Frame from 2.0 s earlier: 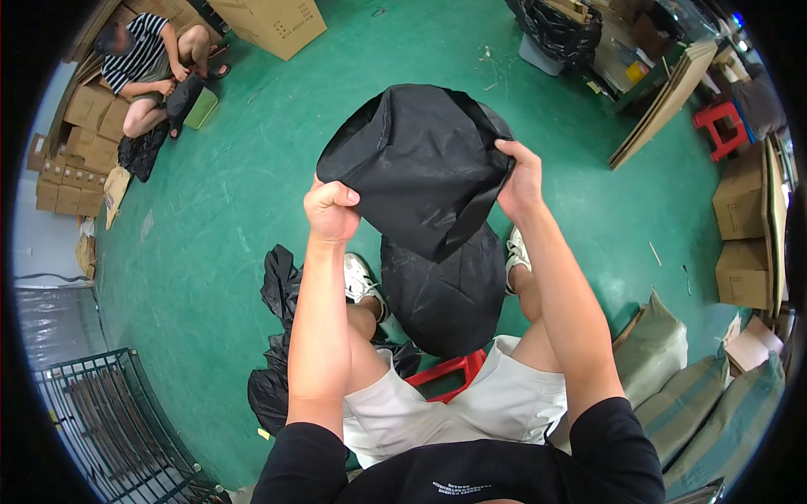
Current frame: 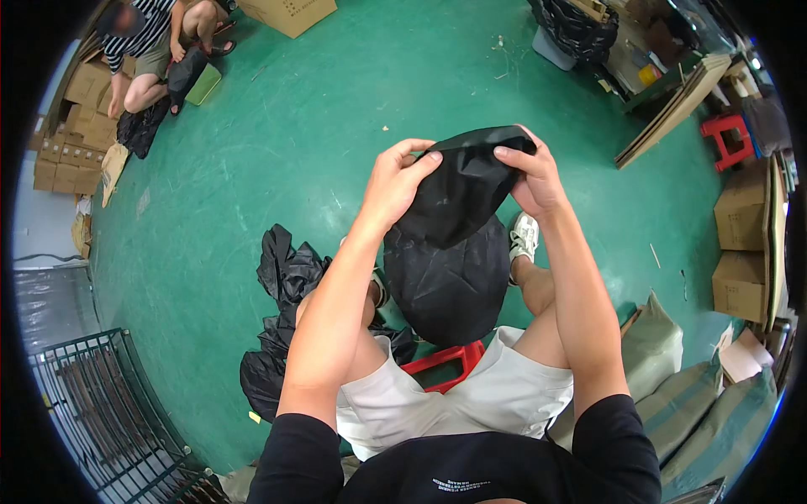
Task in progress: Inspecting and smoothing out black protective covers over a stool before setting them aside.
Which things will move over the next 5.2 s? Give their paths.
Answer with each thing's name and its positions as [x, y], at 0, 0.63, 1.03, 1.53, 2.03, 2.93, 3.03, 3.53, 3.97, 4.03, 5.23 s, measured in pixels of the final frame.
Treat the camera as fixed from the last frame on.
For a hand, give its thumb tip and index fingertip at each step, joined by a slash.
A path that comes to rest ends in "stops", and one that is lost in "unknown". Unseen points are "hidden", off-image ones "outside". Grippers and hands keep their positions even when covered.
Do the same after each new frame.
black fabric cover: [464, 183] [435, 217] [459, 196] [461, 186] [462, 182] [438, 149] [438, 145] [447, 154] [442, 138] [432, 147] [441, 154]
left hand: [437, 156]/[439, 156] [402, 156]/[399, 181] [420, 164]/[411, 193] [418, 166]/[438, 167] [357, 203]/[413, 157] [336, 125]/[388, 119] [337, 123]/[394, 129] [379, 150]/[382, 121] [328, 130]/[327, 99] [329, 128]/[327, 99] [366, 127]/[343, 93]
right hand: [500, 148]/[501, 137] [493, 165]/[492, 155] [513, 170]/[509, 166] [522, 143]/[516, 140] [541, 134]/[516, 138] [524, 140]/[503, 123] [519, 137]/[498, 131] [533, 128]/[525, 117] [557, 116]/[521, 113] [533, 121]/[495, 121] [531, 128]/[523, 108]

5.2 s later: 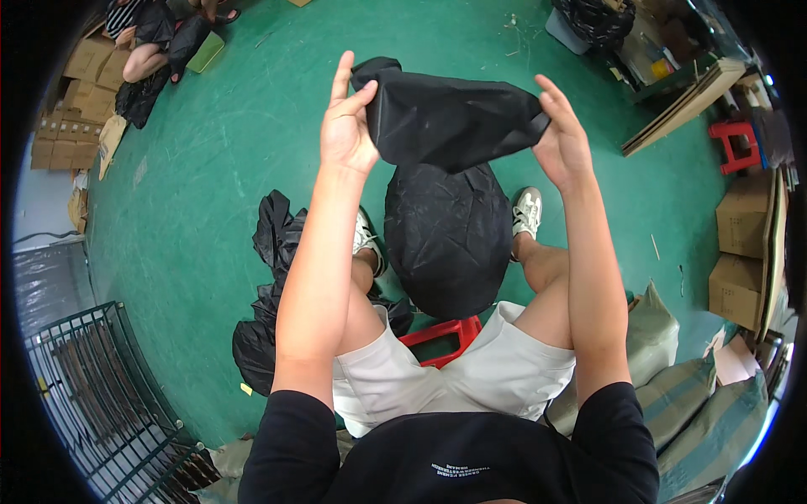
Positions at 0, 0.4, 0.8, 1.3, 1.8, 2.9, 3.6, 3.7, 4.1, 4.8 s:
black fabric cover: [451, 118] [456, 127] [446, 91] [444, 203] [448, 216] [451, 220] [450, 225] [448, 224] [448, 226] [450, 234]
left hand: [376, 86]/[353, 53] [382, 89]/[372, 77] [396, 84]/[364, 61] [388, 202]/[382, 185] [398, 210]/[380, 208] [433, 220]/[404, 198] [437, 175]/[416, 146] [437, 175]/[419, 147] [431, 194]/[413, 166] [441, 267]/[406, 235]
right hand: [545, 100]/[538, 81] [542, 118]/[536, 100] [521, 98]/[529, 79] [492, 199]/[503, 190] [506, 236]/[510, 232] [507, 251]/[517, 247] [473, 164]/[487, 142] [460, 168]/[473, 143] [448, 194]/[463, 163] [456, 253]/[478, 219]

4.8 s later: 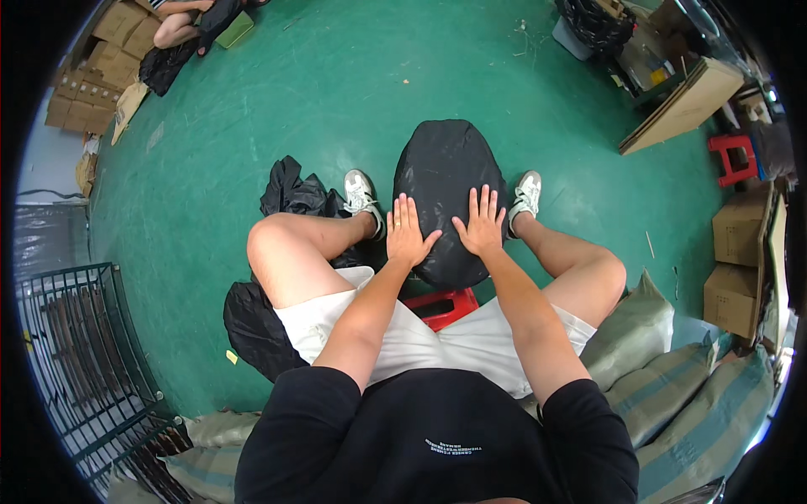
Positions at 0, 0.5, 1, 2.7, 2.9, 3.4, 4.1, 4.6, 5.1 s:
black fabric cover: [449, 202] [447, 203] [441, 168] [449, 181] stops
black fabric cover: hidden hidden hidden [307, 298] [288, 266] [432, 98] [462, 76] [431, 107] [451, 97]
left hand: [439, 232]/[408, 197] [433, 246]/[427, 256] [432, 210]/[424, 219] [284, 283]/[295, 281] [246, 241]/[266, 229] [410, 55]/[427, 87] [416, 61]/[421, 60] [373, 46]/[407, 47] [373, 45]/[416, 43]
right hand: [454, 219]/[476, 188] [463, 238]/[501, 247] [470, 205]/[487, 206] [548, 181]/[547, 180] [553, 172]/[553, 171] [489, 90]/[485, 61] [505, 77]/[500, 63] [498, 99]/[488, 88] [540, 88]/[510, 70]

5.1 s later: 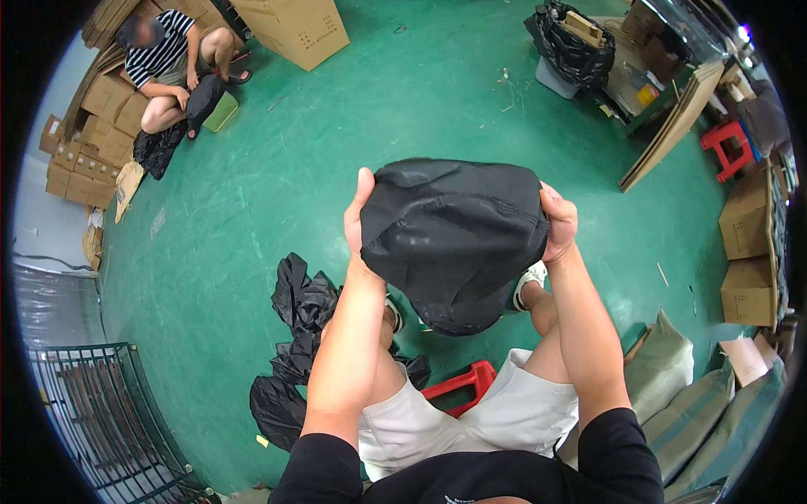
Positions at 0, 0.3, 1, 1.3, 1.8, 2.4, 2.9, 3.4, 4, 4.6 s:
black fabric cover: [451, 227] [483, 219] [461, 188] [463, 202] [460, 169] [445, 187] [444, 190] [463, 184] [442, 128] [455, 227]
left hand: [358, 170]/[405, 172] [414, 180]/[435, 177] [338, 164]/[371, 140] [360, 170]/[384, 159] [413, 187]/[418, 145] [379, 166]/[387, 150] [366, 165]/[368, 151] [412, 177]/[404, 155] [383, 129]/[373, 109] [418, 261]/[417, 249]
right hand: [544, 193]/[511, 176] [563, 164]/[542, 151] [618, 205]/[546, 134] [568, 166]/[540, 160] [558, 155]/[527, 146] [525, 189]/[518, 182] [536, 168]/[523, 177] [534, 167]/[523, 162] [521, 100]/[511, 95] [499, 238]/[508, 235]

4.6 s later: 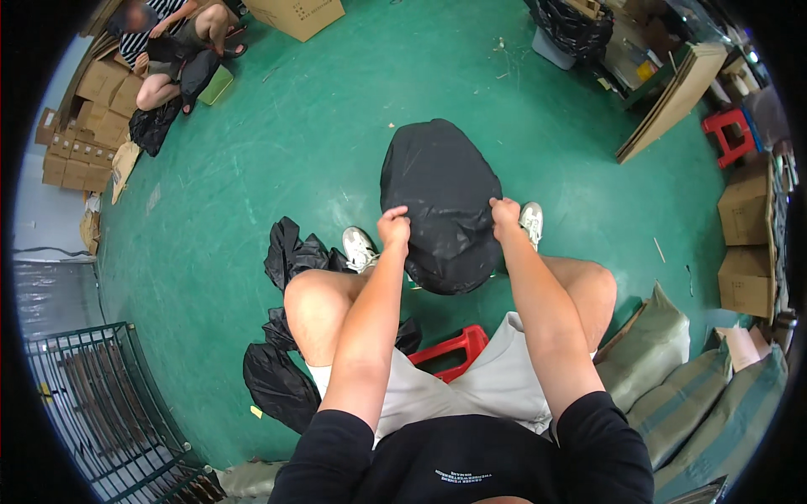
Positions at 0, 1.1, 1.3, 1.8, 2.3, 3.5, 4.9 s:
black fabric cover: [440, 189] [423, 192] [428, 188] [422, 197] [429, 216] [447, 290] [447, 290]
black fabric cover: hidden hidden hidden hidden hidden [378, 344] [236, 285]
left hand: [402, 222]/[401, 210] [418, 159]/[391, 138] [427, 162]/[402, 142] [421, 187]/[390, 167] [429, 263]/[389, 259] [383, 354]/[382, 352] [191, 289]/[195, 284]
right hand: [485, 199]/[494, 198] [473, 175]/[480, 158] [434, 150]/[442, 131] [452, 171]/[469, 149] [466, 245]/[493, 226] [548, 219]/[551, 221] [530, 213]/[528, 205]

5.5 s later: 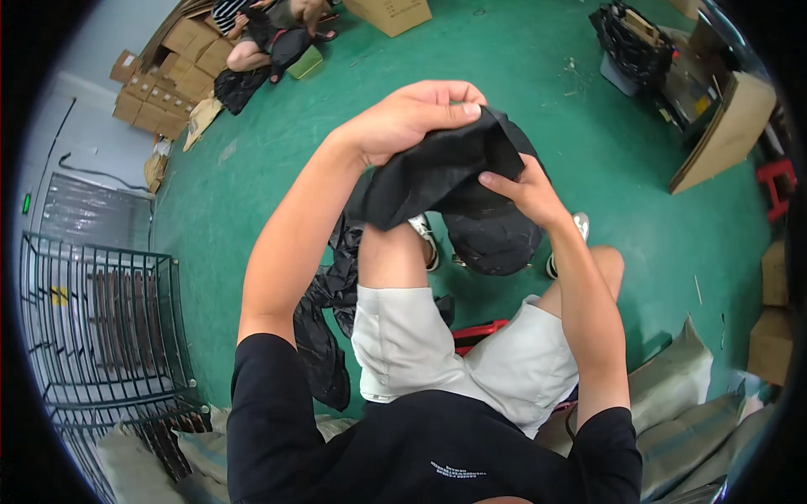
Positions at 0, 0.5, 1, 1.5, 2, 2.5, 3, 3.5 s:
black fabric cover: [435, 170] [486, 200] [514, 191] [517, 161] [506, 162] [508, 152] [497, 109] [470, 158]
left hand: [477, 108]/[480, 119] [476, 120]/[481, 132] [426, 128]/[491, 166] [423, 113]/[454, 115] [420, 123]/[454, 117] [446, 124]/[472, 127] [451, 67]/[459, 70] [428, 144]/[424, 153]
right hand: [481, 179]/[476, 157] [509, 206]/[502, 200] [586, 160]/[563, 149] [588, 150]/[560, 139] [606, 142]/[576, 129] [563, 151]/[551, 139] [559, 85]/[547, 83] [515, 155]/[518, 158]

